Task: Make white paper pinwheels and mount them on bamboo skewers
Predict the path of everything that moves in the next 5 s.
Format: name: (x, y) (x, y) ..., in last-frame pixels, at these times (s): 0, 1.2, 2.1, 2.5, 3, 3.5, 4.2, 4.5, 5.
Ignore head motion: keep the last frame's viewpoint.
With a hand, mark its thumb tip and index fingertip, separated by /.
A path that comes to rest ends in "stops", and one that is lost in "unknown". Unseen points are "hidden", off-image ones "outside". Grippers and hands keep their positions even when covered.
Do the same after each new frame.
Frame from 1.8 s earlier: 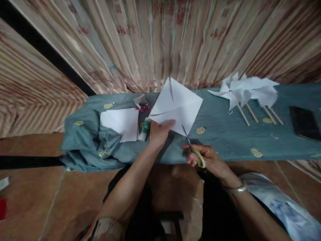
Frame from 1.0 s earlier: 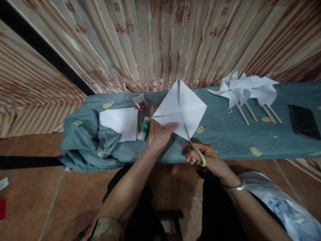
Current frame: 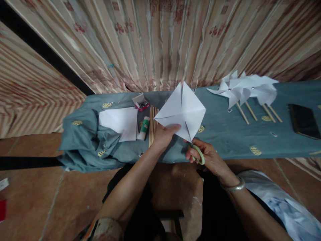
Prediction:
white paper square with diagonal cuts: (181, 113) (182, 115) (182, 116) (183, 117) (182, 116) (179, 113) (186, 126) (191, 132) (193, 122)
green-handled scissors: (193, 145) (193, 145) (192, 145) (192, 144) (192, 145) (194, 145) (236, 129) (222, 130) (222, 128)
left hand: (182, 125)/(177, 120) (182, 127)/(177, 120) (182, 128)/(177, 121) (183, 129)/(179, 121) (182, 129)/(178, 122) (179, 126)/(174, 119) (182, 136)/(180, 128) (186, 142)/(185, 136) (180, 127)/(186, 126)
right hand: (188, 150)/(183, 145) (187, 150)/(188, 150) (186, 149)/(186, 147) (186, 149)/(186, 144) (185, 149)/(185, 146) (190, 153)/(186, 144) (222, 134)/(220, 130) (211, 137)/(212, 130) (208, 130)/(210, 128)

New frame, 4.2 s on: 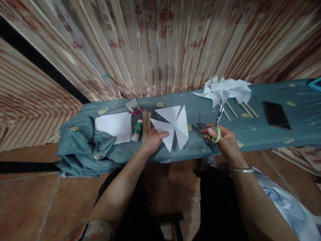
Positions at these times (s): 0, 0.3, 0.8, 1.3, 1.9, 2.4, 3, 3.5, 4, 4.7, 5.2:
white paper square with diagonal cuts: (174, 125) (179, 130) (181, 122) (173, 121) (162, 109) (169, 112) (170, 112) (168, 113) (167, 112) (169, 114) (169, 115)
green-handled scissors: (216, 125) (205, 126) (205, 125) (191, 128) (180, 146) stops
left hand: (171, 134)/(169, 128) (174, 139)/(174, 134) (167, 125)/(173, 125) (174, 131)/(169, 125) (163, 121)/(159, 115) (168, 125)/(166, 119) (168, 126)/(166, 120) (168, 125)/(166, 120) (167, 125)/(165, 119) (168, 126)/(165, 121) (170, 128)/(167, 123)
right hand: (205, 130)/(205, 127) (195, 133)/(198, 128) (193, 128)/(196, 127) (181, 132)/(185, 131) (177, 147)/(173, 151) (176, 147)/(172, 151) stops

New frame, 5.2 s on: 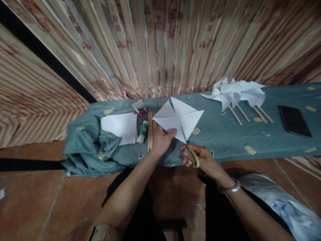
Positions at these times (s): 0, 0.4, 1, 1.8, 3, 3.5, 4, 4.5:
white paper square with diagonal cuts: (177, 117) (178, 117) (181, 119) (182, 121) (181, 123) (178, 121) (180, 122) (186, 129)
green-handled scissors: (188, 148) (188, 148) (189, 147) (190, 148) (188, 148) (191, 151) (214, 145) (221, 130)
left hand: (177, 130)/(174, 125) (177, 130)/(173, 125) (179, 132)/(175, 126) (181, 134)/(176, 128) (180, 134)/(174, 128) (178, 132)/(173, 125) (179, 133)/(172, 124) (186, 143)/(178, 129)
right hand: (183, 153)/(180, 154) (182, 152)/(180, 154) (182, 150)/(183, 154) (182, 150)/(185, 151) (180, 152)/(183, 151) (186, 158)/(184, 150) (207, 150)/(209, 143) (220, 137)/(227, 132)

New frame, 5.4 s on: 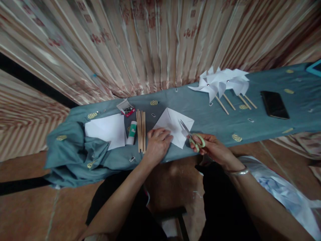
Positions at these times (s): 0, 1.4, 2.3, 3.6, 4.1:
green-handled scissors: (190, 135) (184, 142) (183, 142) (207, 142) (206, 124)
left hand: (170, 141)/(173, 138) (168, 139)/(171, 136) (169, 140)/(172, 137) (170, 143)/(172, 140) (173, 148)/(174, 144)
right hand: (193, 137)/(190, 142) (186, 142)/(181, 147) (184, 144)/(179, 150) (211, 148)/(205, 145) (209, 130)/(211, 126)

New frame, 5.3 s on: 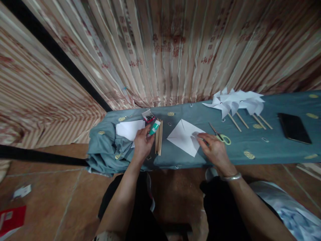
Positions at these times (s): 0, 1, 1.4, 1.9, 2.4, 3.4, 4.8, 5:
green and white glue stick: (154, 128) (195, 135) (202, 134) (201, 134) (207, 128) (195, 129) (191, 130) (191, 130)
white glue stick cap: (149, 135) (187, 143) (167, 137) (151, 134) stops
left hand: (154, 135)/(152, 126) (190, 146)/(187, 143) (171, 139)/(169, 133) (152, 135)/(153, 129) (189, 152)/(191, 140) (191, 154)/(191, 143) unknown
right hand: (197, 140)/(194, 137) (198, 133)/(198, 135) (206, 131)/(206, 132) (205, 132)/(206, 134) (205, 126)/(204, 127) (190, 131)/(192, 127) (186, 132)/(187, 129) (186, 133)/(187, 129)

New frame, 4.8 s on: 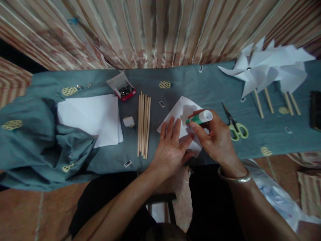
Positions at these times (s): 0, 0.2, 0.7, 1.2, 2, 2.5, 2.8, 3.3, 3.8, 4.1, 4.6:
green and white glue stick: (199, 118) (198, 119) (199, 121) (202, 122) (205, 119) (203, 118) (202, 117) (200, 118) (208, 119) (232, 113) (219, 122)
right hand: (191, 123)/(191, 116) (190, 125)/(191, 117) (190, 127)/(192, 119) (193, 127)/(194, 120) (197, 124)/(198, 118) (194, 123)/(197, 116) (194, 122)/(196, 115) (191, 124)/(193, 117) (199, 123)/(201, 118) (231, 109)/(228, 110) (229, 120)/(222, 123)

